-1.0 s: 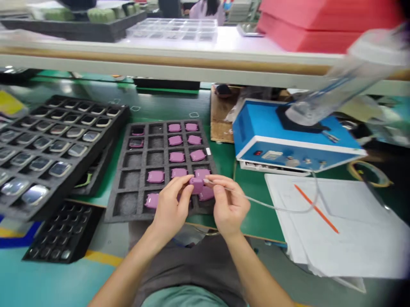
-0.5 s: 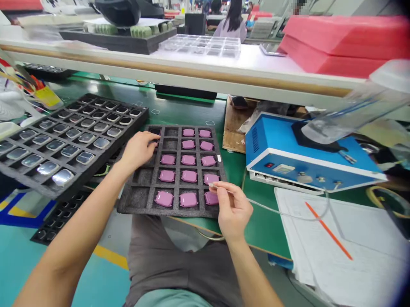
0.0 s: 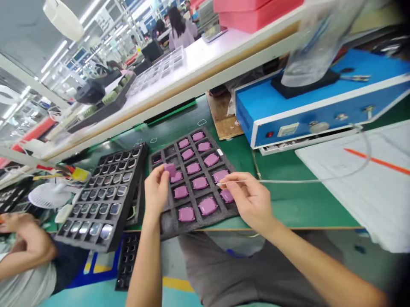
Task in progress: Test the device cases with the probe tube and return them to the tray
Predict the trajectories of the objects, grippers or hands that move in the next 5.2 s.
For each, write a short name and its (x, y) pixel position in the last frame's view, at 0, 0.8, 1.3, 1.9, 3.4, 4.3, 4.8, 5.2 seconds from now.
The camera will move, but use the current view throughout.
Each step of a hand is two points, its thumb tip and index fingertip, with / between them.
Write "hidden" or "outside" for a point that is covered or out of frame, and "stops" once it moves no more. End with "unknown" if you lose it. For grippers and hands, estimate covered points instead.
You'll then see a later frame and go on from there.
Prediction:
clear probe tube: (307, 181) (297, 192) (297, 192) (295, 192) (292, 187) stops
purple device case: (169, 170) (211, 184) (213, 183) stops
left hand: (169, 172)/(170, 166) (218, 186)/(212, 179) (221, 187)/(213, 180) stops

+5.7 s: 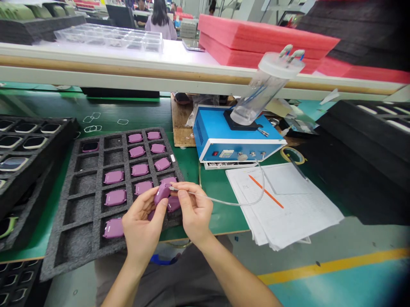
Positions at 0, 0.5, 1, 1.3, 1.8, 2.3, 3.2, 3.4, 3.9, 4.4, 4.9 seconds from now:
clear probe tube: (229, 204) (229, 204) (228, 203) (233, 209) (234, 210) (235, 209) (231, 207) (230, 207) (229, 206) (229, 206) (227, 202)
purple device case: (162, 193) (162, 193) (162, 193) (164, 194) (114, 159) stops
purple device case: (90, 148) (90, 148) (90, 148) (90, 148) (89, 147) (89, 146) (164, 194) stops
left hand: (168, 199)/(161, 188) (167, 199)/(160, 189) (168, 199)/(161, 188) (165, 202)/(161, 192) (101, 154)/(108, 152) (97, 149)/(100, 149) (168, 201)/(166, 191) (168, 200)/(166, 191) stops

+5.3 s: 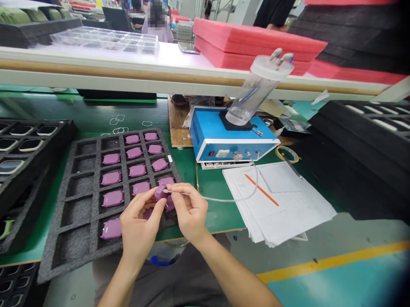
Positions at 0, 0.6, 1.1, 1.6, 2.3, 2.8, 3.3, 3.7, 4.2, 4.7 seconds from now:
clear probe tube: (223, 200) (223, 201) (223, 201) (222, 201) (222, 201) (223, 201) (223, 201) (229, 210) (231, 208) (200, 219)
purple device case: (161, 193) (160, 193) (160, 193) (160, 193) (160, 193) (160, 194) (160, 193) (133, 179) (107, 151) hidden
left hand: (165, 199)/(162, 188) (164, 199)/(161, 188) (164, 200)/(161, 189) (165, 199)/(161, 189) (164, 199)/(161, 189) (164, 199)/(162, 189) (163, 200)/(161, 189) (134, 178)/(137, 163) (123, 150)/(117, 141) (116, 174)/(114, 161)
right hand: (174, 192)/(169, 192) (175, 192)/(169, 193) (175, 193)/(169, 192) (174, 193)/(169, 193) (174, 193)/(168, 192) (174, 193)/(168, 193) (174, 192)/(169, 192) (176, 197)/(171, 197) (171, 200)/(168, 198) (175, 216)/(178, 212)

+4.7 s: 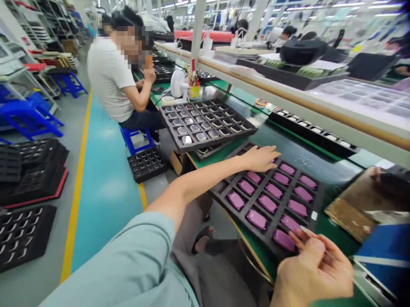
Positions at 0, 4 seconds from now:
black foam tray of dark cases: (147, 164) (148, 179)
left hand: (275, 166)/(279, 158) (134, 183)/(139, 186)
right hand: (316, 236)/(313, 238) (165, 177)/(166, 181)

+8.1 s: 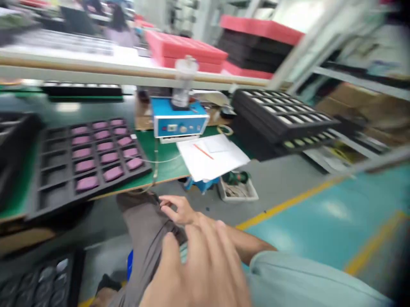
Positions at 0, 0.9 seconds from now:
black foam tray of white cases: (284, 109) (341, 76)
black foam tray of green cases: (301, 139) (392, 111)
left hand: (211, 298)/(234, 251) (308, 91)/(296, 98)
right hand: (165, 208)/(163, 200) (312, 132)/(315, 133)

